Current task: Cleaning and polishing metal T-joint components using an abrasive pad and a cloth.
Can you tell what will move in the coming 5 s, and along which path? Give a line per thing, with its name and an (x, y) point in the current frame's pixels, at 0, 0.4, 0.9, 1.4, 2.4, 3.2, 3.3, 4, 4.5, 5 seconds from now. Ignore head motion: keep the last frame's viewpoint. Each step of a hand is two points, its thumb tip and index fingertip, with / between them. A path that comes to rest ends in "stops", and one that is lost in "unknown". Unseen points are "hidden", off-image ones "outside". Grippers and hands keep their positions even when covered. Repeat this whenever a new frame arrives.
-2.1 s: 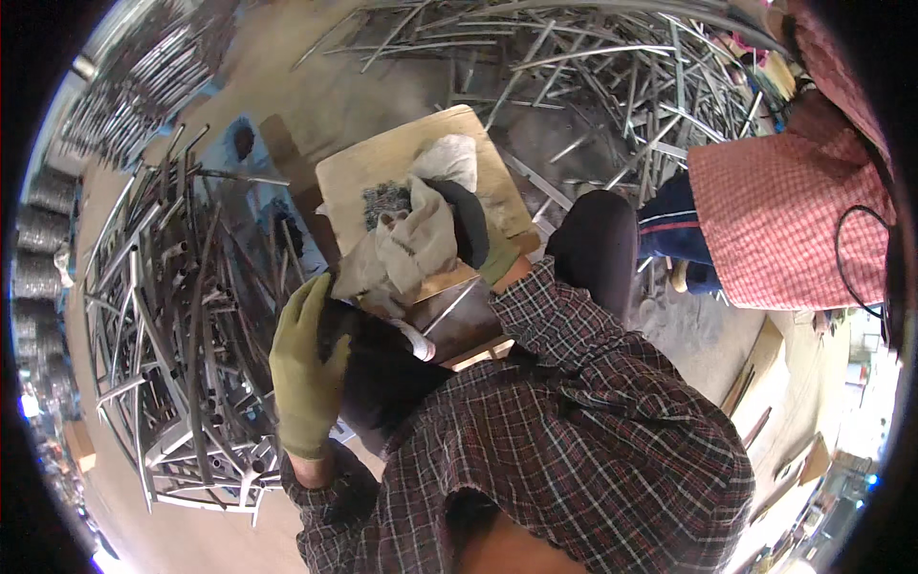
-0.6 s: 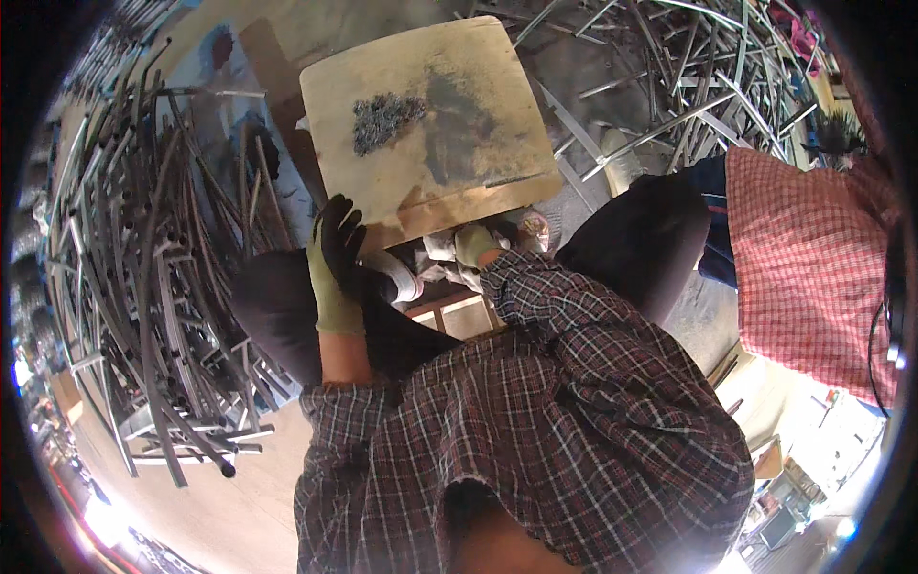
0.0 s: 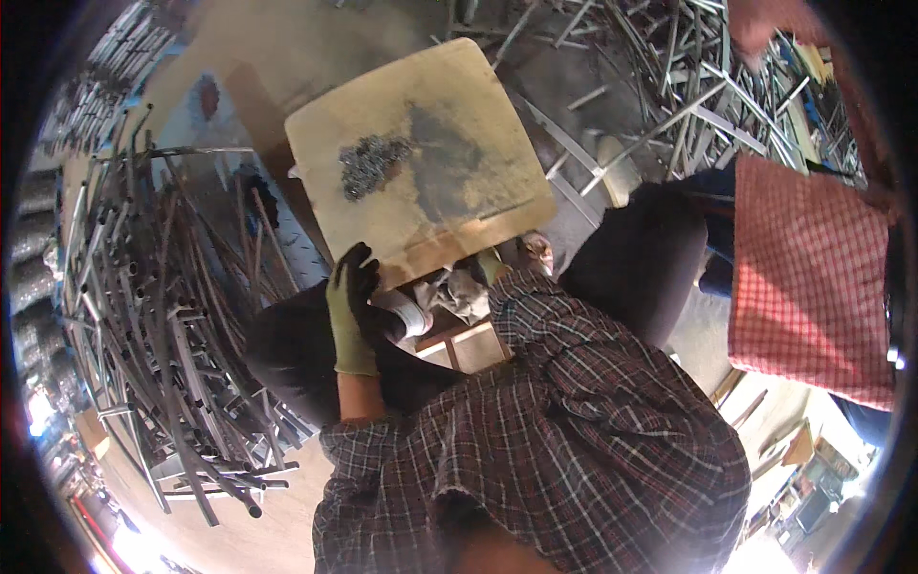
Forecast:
grey-white cloth rag: (459, 291) (462, 285) (480, 289) (493, 305) (488, 343) (448, 340) (455, 334) (442, 274) (452, 313) (342, 434)
H-shaped metal tube frame: (559, 136) (559, 136) (559, 136) (559, 136) (632, 158) (575, 117) (595, 101) outside outside (339, 27)
left hand: (349, 261)/(360, 246) (356, 256)/(366, 244) (438, 281)/(428, 269) (482, 332)/(478, 318) (464, 372)/(460, 334) (434, 384)/(428, 350) (441, 371)/(433, 339) (462, 313)/(451, 285) (489, 301)/(464, 268) (256, 465)/(193, 456)
right hand: (445, 251)/(447, 232) (448, 257)/(450, 242) (493, 249)/(485, 240) (504, 300)/(485, 298) (502, 324)/(483, 291) (457, 338)/(448, 311) (463, 322)/(457, 289) (446, 255)/(446, 200) (448, 326)/(447, 239) (354, 462)/(295, 378)

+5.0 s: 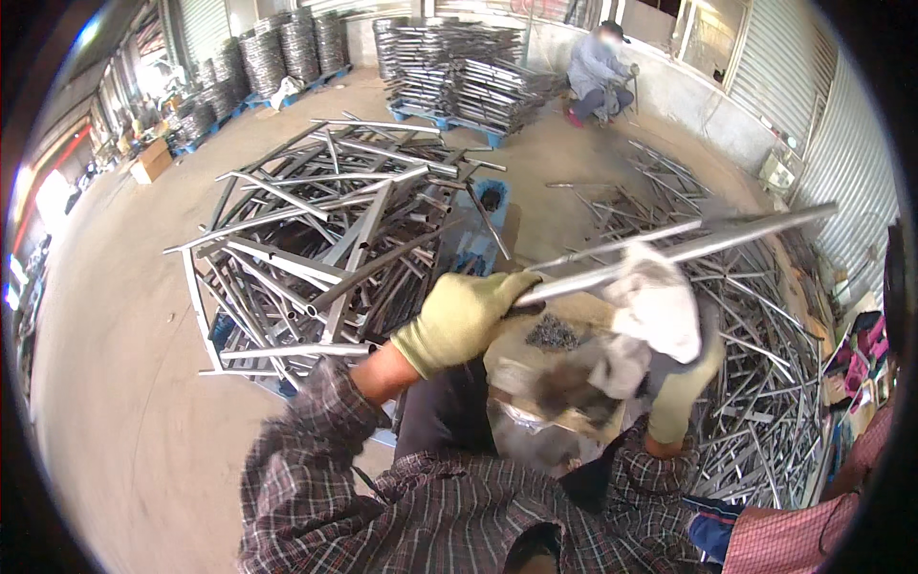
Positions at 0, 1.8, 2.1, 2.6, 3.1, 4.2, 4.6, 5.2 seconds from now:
grey-white cloth rag: (638, 319) (647, 360) (630, 379) (617, 374) (624, 374) (623, 370) (600, 362) (685, 271)
H-shaped metal tube frame: (631, 258) (563, 336) (578, 338) (567, 332) (567, 337) (579, 346) (539, 337) (586, 303)
left hand: (528, 322)/(536, 281) (556, 258)/(554, 256) (586, 254)/(586, 224) (582, 254)/(586, 236) (567, 260)/(558, 251) (562, 268)/(557, 257) (541, 257)/(532, 253) (498, 252)/(502, 253)
right hand: (649, 317)/(673, 290) (704, 336)/(705, 332) (647, 354)/(647, 351) (652, 347)/(650, 345) (658, 347)/(654, 346) (654, 337)/(655, 333) (655, 332)/(654, 332) (706, 247)/(717, 237)

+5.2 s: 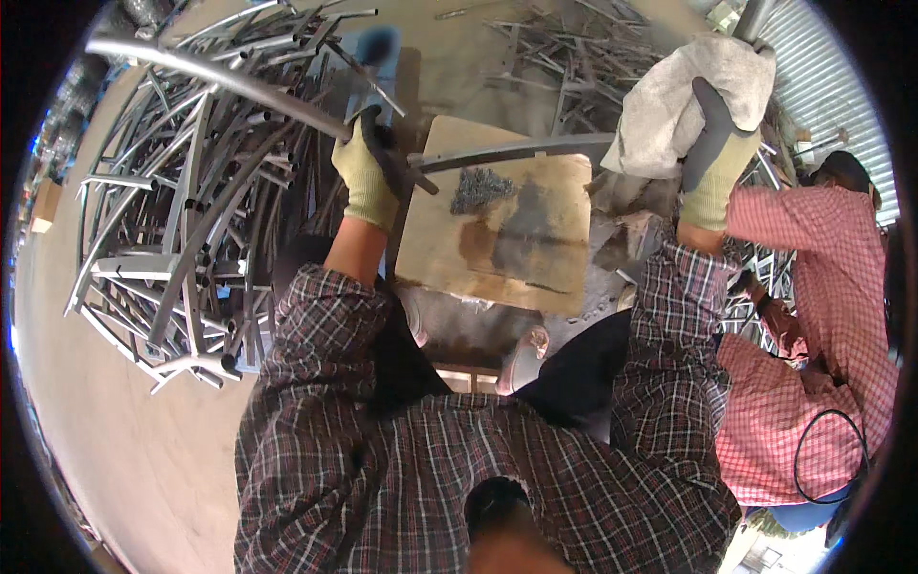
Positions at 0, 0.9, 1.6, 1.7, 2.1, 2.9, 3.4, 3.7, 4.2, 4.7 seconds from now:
grey-white cloth rag: (674, 115) (667, 95) (699, 121) (686, 119) (596, 195) (557, 216) (570, 223) (580, 194) (670, 109) (651, 101)
H-shaped metal tube frame: (524, 148) (534, 136) (539, 172) (537, 169) (490, 185) (482, 191) (489, 198) (483, 180) (508, 151) (510, 138)
left hand: (375, 111)/(385, 109) (388, 114)/(390, 118) (409, 124)/(413, 124) (404, 125)/(409, 125) (361, 83)/(352, 73) (417, 86)/(409, 75) (412, 99)/(402, 87) (385, 93)/(379, 85) (351, 104)/(357, 98) (379, 118)/(377, 108)
right hand: (710, 88)/(722, 76) (691, 23)/(709, 16) (727, 86)/(747, 80) (720, 94)/(734, 90) (644, 173)/(649, 164) (602, 180)/(597, 178) (608, 180)/(606, 176) (635, 169)/(633, 151) (700, 60)/(719, 49) outside/(752, 1)

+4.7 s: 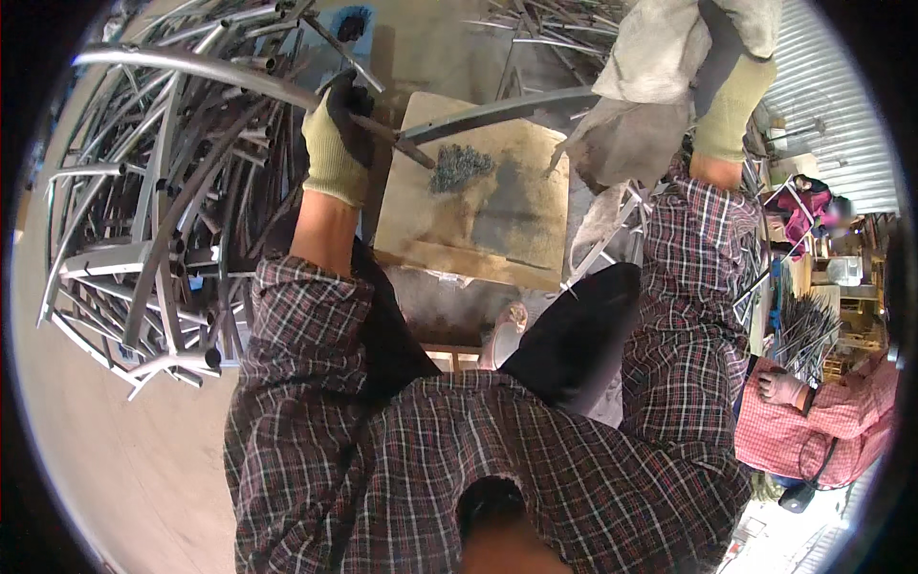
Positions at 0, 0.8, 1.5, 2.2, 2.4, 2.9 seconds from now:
grey-white cloth rag: (653, 79) (615, 150) (488, 233) stops
H-shaped metal tube frame: (509, 109) (477, 159) (512, 191) (502, 230) (496, 219) (483, 221)
left hand: (361, 94)/(358, 85) (360, 69)/(364, 67) (566, 126)/(552, 88) (558, 144)/(551, 118) (547, 135)/(536, 111) (538, 139)/(528, 119)
right hand: (754, 1)/(753, 2) (719, 143)/(704, 158) (515, 208)/(515, 215) (508, 210)/(508, 218) (509, 210)/(509, 217) (529, 198)/(530, 202)

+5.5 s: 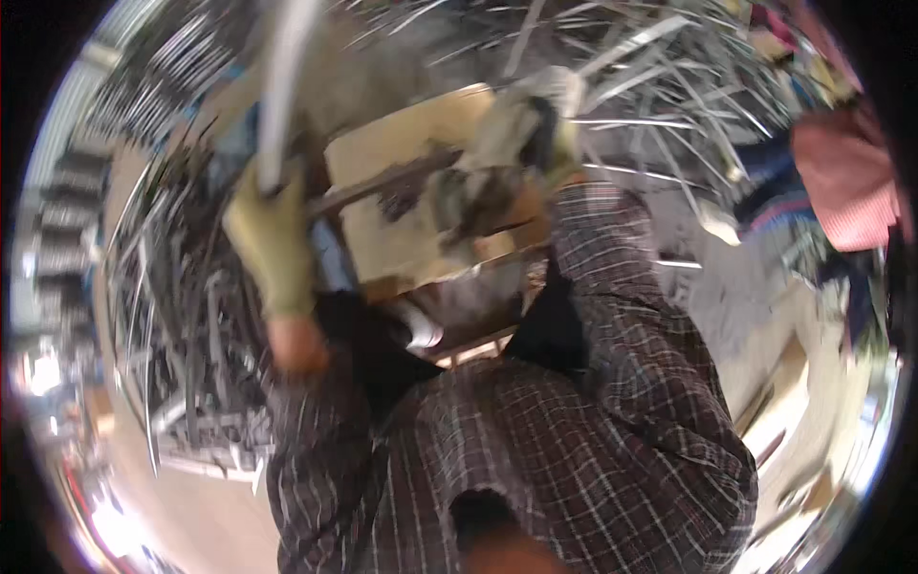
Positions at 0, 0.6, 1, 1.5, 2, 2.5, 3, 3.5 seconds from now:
grey-white cloth rag: (502, 143) (500, 150) (532, 132) (377, 30) (501, 113) (479, 177) (470, 116) (484, 101)
H-shaped metal tube frame: (394, 175) (401, 199) (438, 208) (438, 180) (381, 202) (384, 205) (337, 206) (348, 185)
left hand: (290, 167)/(275, 159) (302, 202)/(297, 192) (340, 205)/(342, 207) (382, 199)/(398, 195) (272, 198)/(274, 197) (322, 113)/(309, 122) (172, 226)/(179, 228) (198, 175)/(212, 190)
right hand: (547, 82)/(543, 74) (543, 75)/(541, 71) (574, 65)/(582, 69) outside (592, 62)/(592, 69) (513, 125)/(502, 122) (499, 57)/(499, 37) (519, 58)/(506, 57)

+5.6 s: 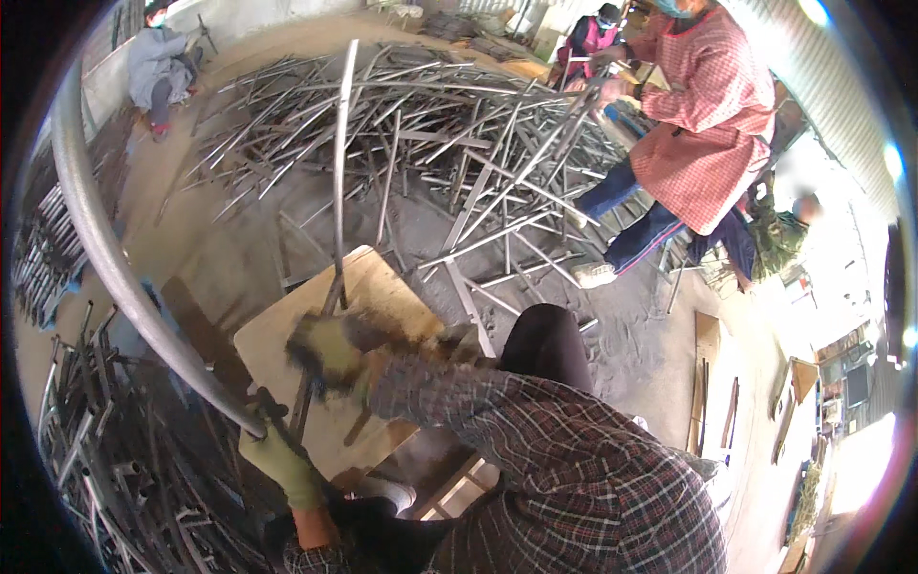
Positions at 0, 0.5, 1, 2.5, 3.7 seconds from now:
H-shaped metal tube frame: (316, 352) (303, 371) (304, 380) (302, 369) (303, 381)
steel wool scouring pad: (308, 352) (288, 448) (309, 326) (288, 357) (306, 309)
left hand: (261, 406)/(272, 407) (260, 421)/(264, 418) (268, 417)/(270, 414) (241, 414)/(251, 414) (237, 405)/(253, 414)
right hand: (285, 359)/(285, 356) (299, 400)/(289, 388) (321, 326)/(313, 316) (305, 346)/(295, 337) (310, 296)/(308, 296)

